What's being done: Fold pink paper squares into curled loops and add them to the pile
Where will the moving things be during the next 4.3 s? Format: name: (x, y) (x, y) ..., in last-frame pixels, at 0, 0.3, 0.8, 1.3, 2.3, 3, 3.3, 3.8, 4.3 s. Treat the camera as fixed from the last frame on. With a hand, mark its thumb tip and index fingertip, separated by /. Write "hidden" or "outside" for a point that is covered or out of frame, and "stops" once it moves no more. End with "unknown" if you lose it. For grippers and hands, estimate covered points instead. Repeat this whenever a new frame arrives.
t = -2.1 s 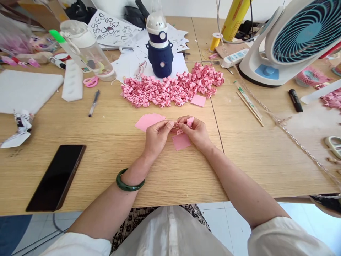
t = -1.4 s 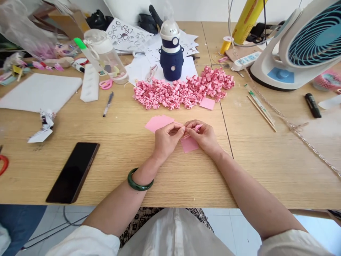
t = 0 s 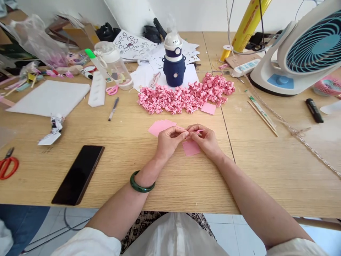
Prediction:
left hand: (189, 132)/(187, 133) (188, 132)/(186, 132) (188, 132)/(186, 131) (189, 132)/(184, 131) (187, 132)/(183, 132) (187, 128)/(184, 129) (181, 123)/(186, 126) (185, 128)/(186, 129) (186, 130)/(185, 130)
right hand: (187, 132)/(188, 134) (187, 132)/(187, 130) (188, 131)/(188, 130) (188, 131)/(188, 132) (186, 133)/(185, 131) (192, 124)/(190, 132) stops

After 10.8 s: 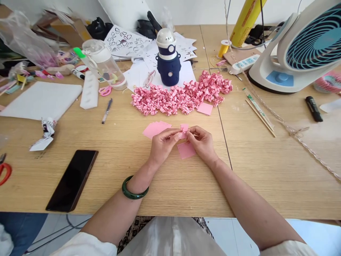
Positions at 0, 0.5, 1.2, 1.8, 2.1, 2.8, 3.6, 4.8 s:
left hand: (181, 134)/(183, 131) (179, 132)/(182, 130) (181, 134)/(181, 134) (184, 137)/(179, 134) (185, 139)/(181, 134) (176, 128)/(178, 131) (179, 130)/(181, 130) (181, 134)/(183, 136)
right hand: (185, 132)/(186, 135) (184, 131)/(185, 135) (182, 133)/(184, 137) (184, 138)/(182, 139) (186, 141)/(182, 142) (185, 130)/(187, 134) (186, 131)/(189, 133) (183, 134)/(185, 137)

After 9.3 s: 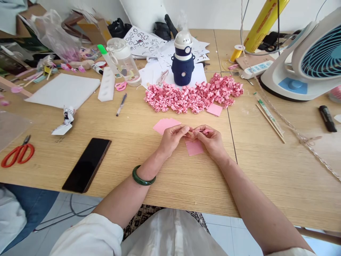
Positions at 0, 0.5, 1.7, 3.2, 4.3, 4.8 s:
left hand: (192, 127)/(193, 130) (194, 132)/(194, 132) (193, 132)/(191, 133) (195, 135)/(194, 134) (190, 129)/(192, 131) (192, 132)/(192, 132)

